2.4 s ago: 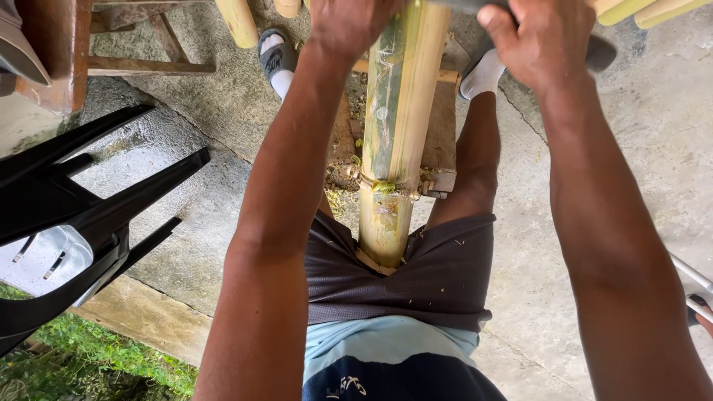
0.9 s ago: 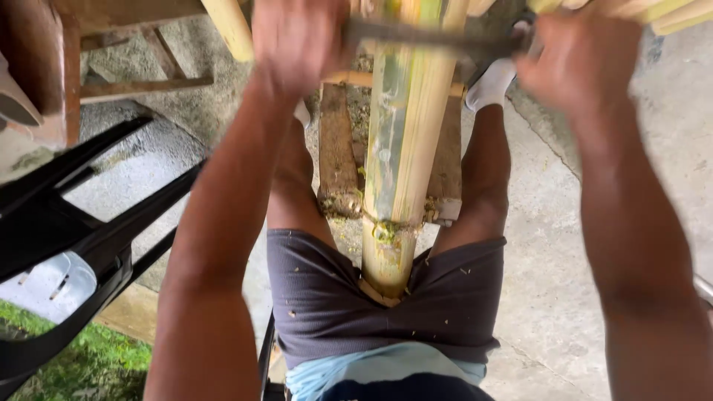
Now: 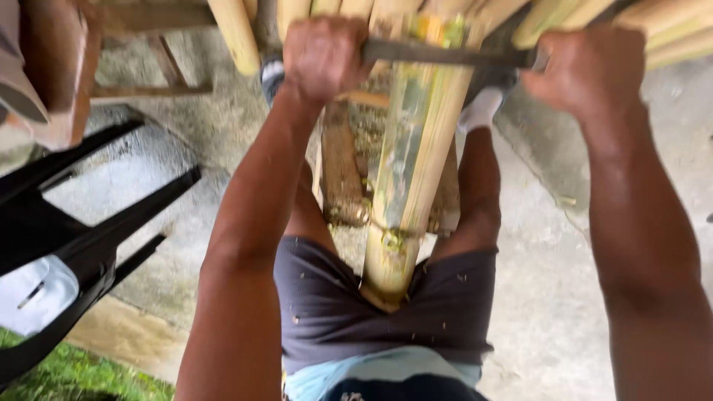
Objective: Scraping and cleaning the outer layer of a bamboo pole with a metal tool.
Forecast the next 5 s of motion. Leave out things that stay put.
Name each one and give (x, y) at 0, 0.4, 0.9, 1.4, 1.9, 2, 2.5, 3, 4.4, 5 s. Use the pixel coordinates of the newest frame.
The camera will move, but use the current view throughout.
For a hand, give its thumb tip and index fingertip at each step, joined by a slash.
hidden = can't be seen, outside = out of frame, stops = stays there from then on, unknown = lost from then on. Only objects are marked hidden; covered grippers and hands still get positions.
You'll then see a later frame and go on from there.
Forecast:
long metal knife with black handle: (455, 57) (471, 16) (450, 86) (443, 94) (445, 84) (451, 75) (469, 27) (462, 45) (454, 75) (441, 155)
left hand: (368, 47)/(355, 58) (377, 15)/(365, 24) (386, 51)/(351, 70) (376, 45)/(348, 61) (386, 37)/(348, 56) (366, 39)/(351, 42) outside (378, 8)/(357, 17) (372, 38)/(355, 48) (377, 124)/(355, 144)
right hand: (526, 87)/(550, 79) (541, 63)/(565, 56) (508, 88)/(528, 99) (501, 90)/(515, 107) (499, 92)/(509, 100) (505, 83)/(513, 83) (520, 53)/(532, 48) (511, 67)/(520, 74) (509, 86)/(517, 86) (499, 143)/(508, 155)

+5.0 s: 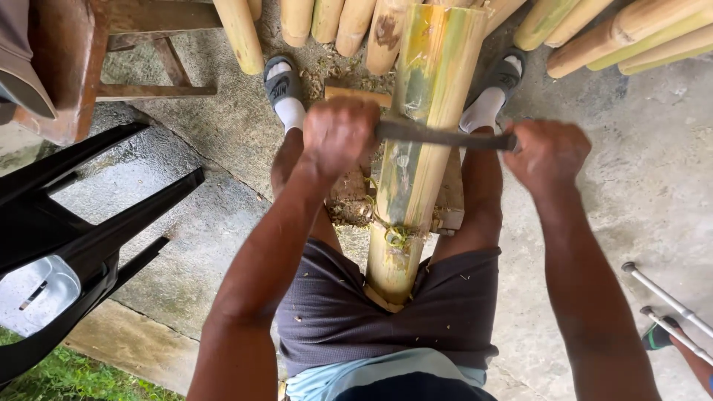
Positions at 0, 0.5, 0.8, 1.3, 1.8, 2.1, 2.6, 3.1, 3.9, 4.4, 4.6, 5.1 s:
long metal knife with black handle: (448, 138) (470, 50) (430, 215) (445, 118) (469, 32) (434, 197) (438, 146) (465, 19) (455, 108) (468, 61) (447, 148) (446, 152)
right hand: (507, 124)/(517, 137) (545, 67)/(551, 71) (487, 203)/(490, 207) (522, 103)/(529, 123) (550, 56)/(566, 43) (500, 180)/(510, 195) (524, 136)/(525, 157) (554, 41)/(569, 34) (525, 103)/(539, 120) (550, 72)/(554, 71) (516, 140)/(523, 149) (500, 145)/(510, 156)

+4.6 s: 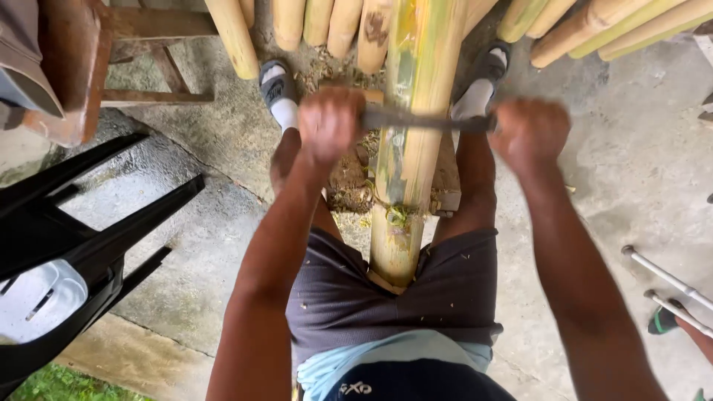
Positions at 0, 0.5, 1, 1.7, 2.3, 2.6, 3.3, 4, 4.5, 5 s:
long metal knife with black handle: (432, 121) (433, 128) (449, 21) (424, 185) (456, 28) (452, 97) (434, 240) (446, 57) (441, 53) (421, 185)
left hand: (369, 101)/(352, 112) (368, 95)/(352, 118) outside (364, 162)/(351, 175) (377, 12)/(360, 28) (381, 80)/(365, 96) (371, 232)/(366, 231) (372, 26)/(360, 49) (369, 19)/(350, 42) (362, 169)/(350, 182)
right hand: (496, 112)/(503, 119) (482, 121)/(492, 131) (509, 32)/(525, 22) (471, 185)/(475, 181) (509, 30)/(521, 28) (502, 94)/(514, 93) (486, 238)/(493, 238) (504, 61)/(510, 66) (504, 59)/(514, 66) (469, 178)/(473, 177)

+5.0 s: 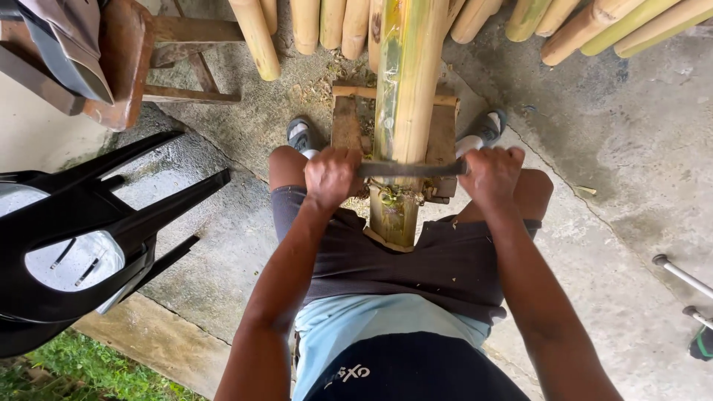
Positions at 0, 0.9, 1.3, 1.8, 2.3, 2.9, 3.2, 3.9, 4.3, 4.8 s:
long metal knife with black handle: (417, 170) (431, 108) (422, 202) (425, 121) (437, 8) (420, 55) (413, 148) (408, 101) (423, 71) (416, 114)
left hand: (361, 154)/(350, 166) (362, 108)/(358, 106) (364, 199)/(361, 195) (360, 107)/(352, 115) outside (380, 50)/(345, 49) (378, 147)/(347, 146) (347, 95)/(336, 102) (373, 52)/(349, 61) (359, 83)/(343, 100)
right hand: (463, 165)/(467, 164) (480, 108)/(488, 106) (465, 199)/(467, 198) (474, 118)/(479, 120) (488, 26)/(496, 17) (452, 74)/(475, 83) (443, 160)/(470, 170) (447, 98)/(468, 101) (470, 72)/(476, 68) (466, 107)/(471, 105)

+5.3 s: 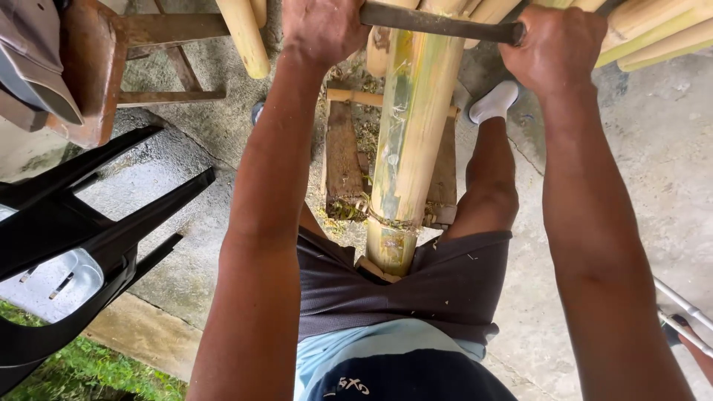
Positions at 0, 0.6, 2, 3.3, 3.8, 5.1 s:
long metal knife with black handle: (446, 26) (442, 94) (438, 129) (430, 196) (428, 162) (445, 71)
right hand: (508, 45)/(523, 46) (500, 101)/(504, 99) (480, 135)/(492, 136) (495, 184)/(500, 194) (494, 158)/(507, 172) (509, 99)/(521, 102)

